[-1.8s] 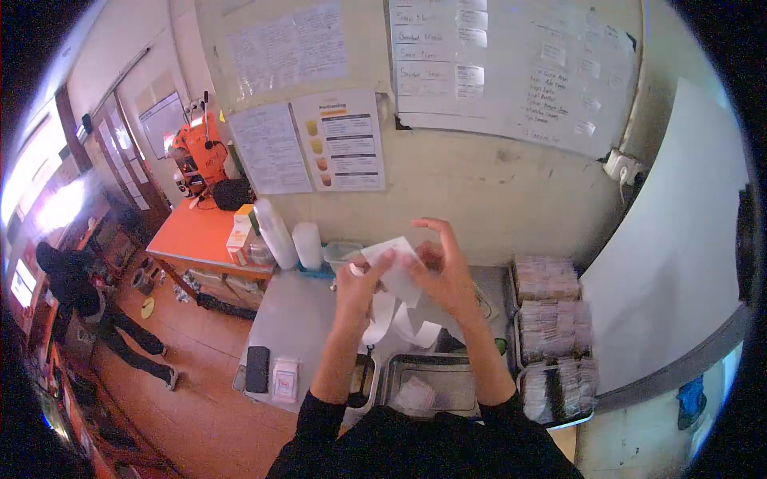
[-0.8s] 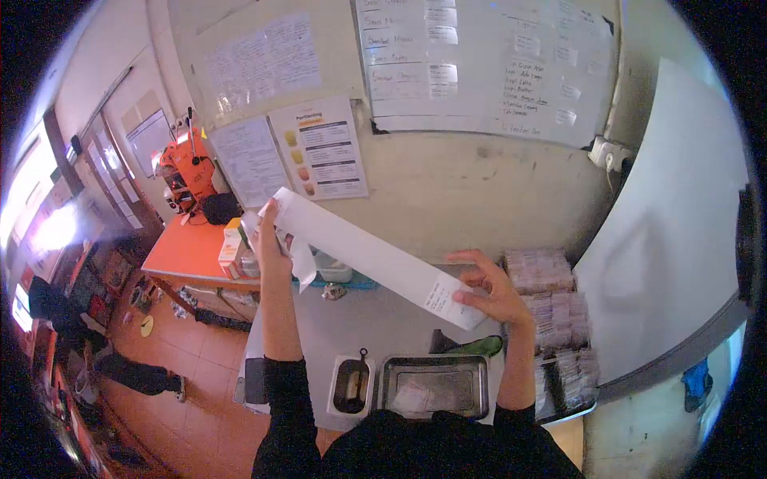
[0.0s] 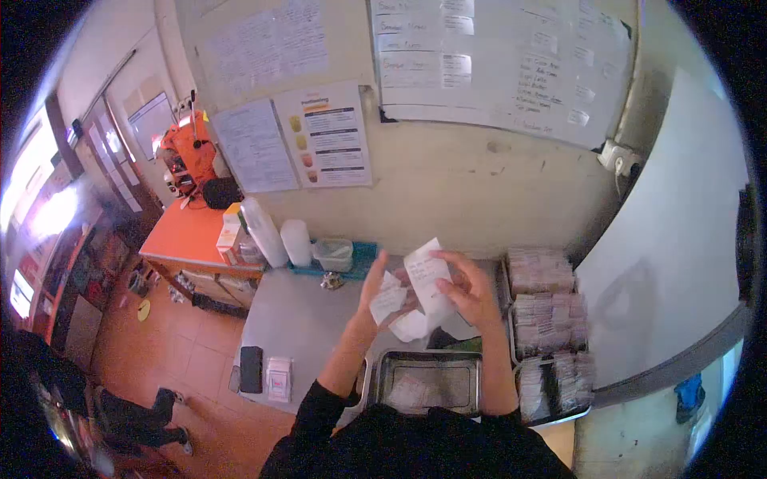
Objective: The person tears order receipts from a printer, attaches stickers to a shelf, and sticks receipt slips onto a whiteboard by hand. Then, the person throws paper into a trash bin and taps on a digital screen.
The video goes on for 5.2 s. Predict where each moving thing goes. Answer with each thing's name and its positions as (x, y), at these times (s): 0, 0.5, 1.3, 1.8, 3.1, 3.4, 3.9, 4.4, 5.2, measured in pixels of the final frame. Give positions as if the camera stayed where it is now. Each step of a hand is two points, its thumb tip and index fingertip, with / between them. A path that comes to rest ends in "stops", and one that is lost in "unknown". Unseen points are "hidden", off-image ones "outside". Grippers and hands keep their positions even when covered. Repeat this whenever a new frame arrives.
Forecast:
long white label paper strip: (428, 281) (434, 292) (375, 263) (247, 342) (151, 467) (117, 413) (93, 404) (76, 402) hidden
left hand: (387, 260)/(421, 272) (362, 252)/(427, 245) (289, 227)/(320, 189) (161, 357)/(156, 316) (153, 477)/(149, 464) (115, 425)/(116, 418) (91, 401)/(85, 402) (74, 395)/(73, 397) unknown
right hand: (439, 283)/(438, 256) (456, 321)/(450, 290) (479, 345)/(461, 317) (434, 335)/(416, 312) (156, 471)/(152, 467) (118, 411)/(118, 407) (91, 389)/(92, 388) (73, 391)/(76, 393) unknown

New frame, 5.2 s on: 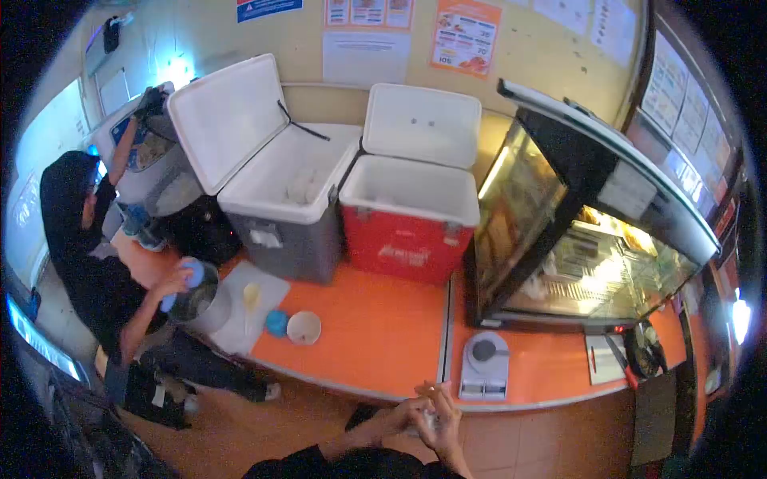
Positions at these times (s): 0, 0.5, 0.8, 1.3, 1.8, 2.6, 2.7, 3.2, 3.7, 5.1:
long white label paper strip: (427, 419) (420, 321) (431, 308) (441, 299) (492, 446) hidden hidden hidden hidden hidden
left hand: (427, 399)/(441, 406) (407, 323)/(429, 330) (405, 310)/(426, 318) (408, 311)/(431, 320) (509, 420)/(515, 443) unknown
right hand: (416, 409)/(424, 391) (429, 311)/(433, 311) (418, 302)/(425, 302) (419, 296)/(433, 287) (502, 445)/(517, 439) unknown

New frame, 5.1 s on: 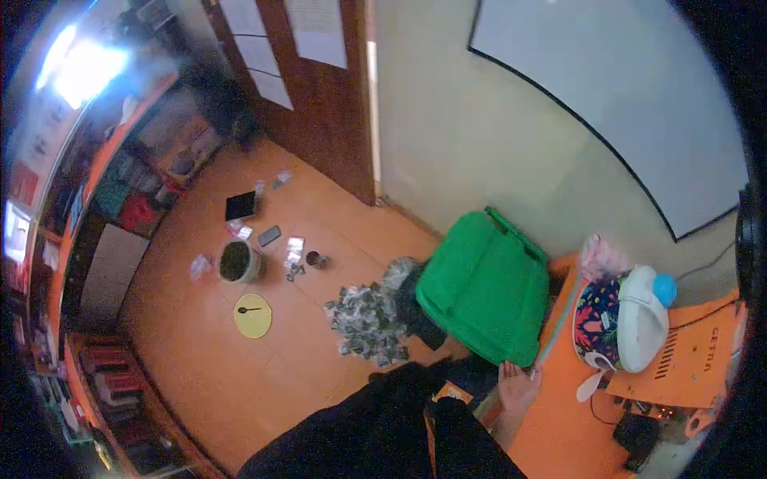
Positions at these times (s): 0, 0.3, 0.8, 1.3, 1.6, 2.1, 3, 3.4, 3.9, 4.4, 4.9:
green trash bin lid: (485, 290) (456, 290) hidden hidden hidden hidden hidden hidden hidden hidden hidden
left hand: (458, 354)/(457, 349) (316, 379)/(314, 378) (180, 389)/(186, 393) (142, 363)/(147, 366) (120, 354)/(124, 356) (61, 279)/(59, 278) (63, 264)/(63, 263) (63, 263)/(63, 263) (67, 245)/(66, 244) (69, 235)/(68, 234) (69, 235)/(68, 234)
right hand: (539, 362)/(515, 357) (489, 333)/(484, 324) (153, 279)/(155, 281) (129, 237)/(131, 239) (72, 243)/(73, 244) (67, 219)/(68, 216) (71, 189)/(70, 182) (70, 188)/(68, 181) (71, 191)/(69, 182) (70, 193)/(69, 185) (71, 196)/(68, 193)

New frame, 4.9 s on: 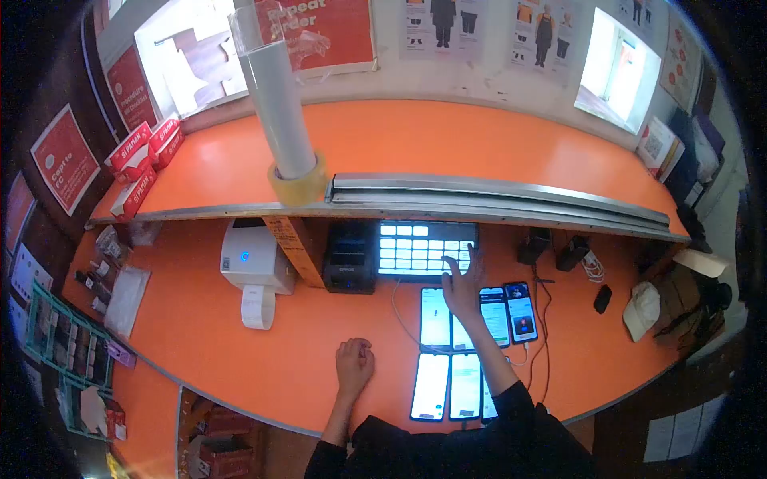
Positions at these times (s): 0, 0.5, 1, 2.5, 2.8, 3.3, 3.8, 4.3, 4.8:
right hand: (448, 273)/(448, 253) (465, 259)/(461, 232) (424, 307)/(426, 280) (427, 297)/(433, 266) (448, 275)/(454, 245) (449, 293)/(452, 263) (453, 275)/(468, 247) (446, 260)/(468, 236) (371, 348)/(363, 323)

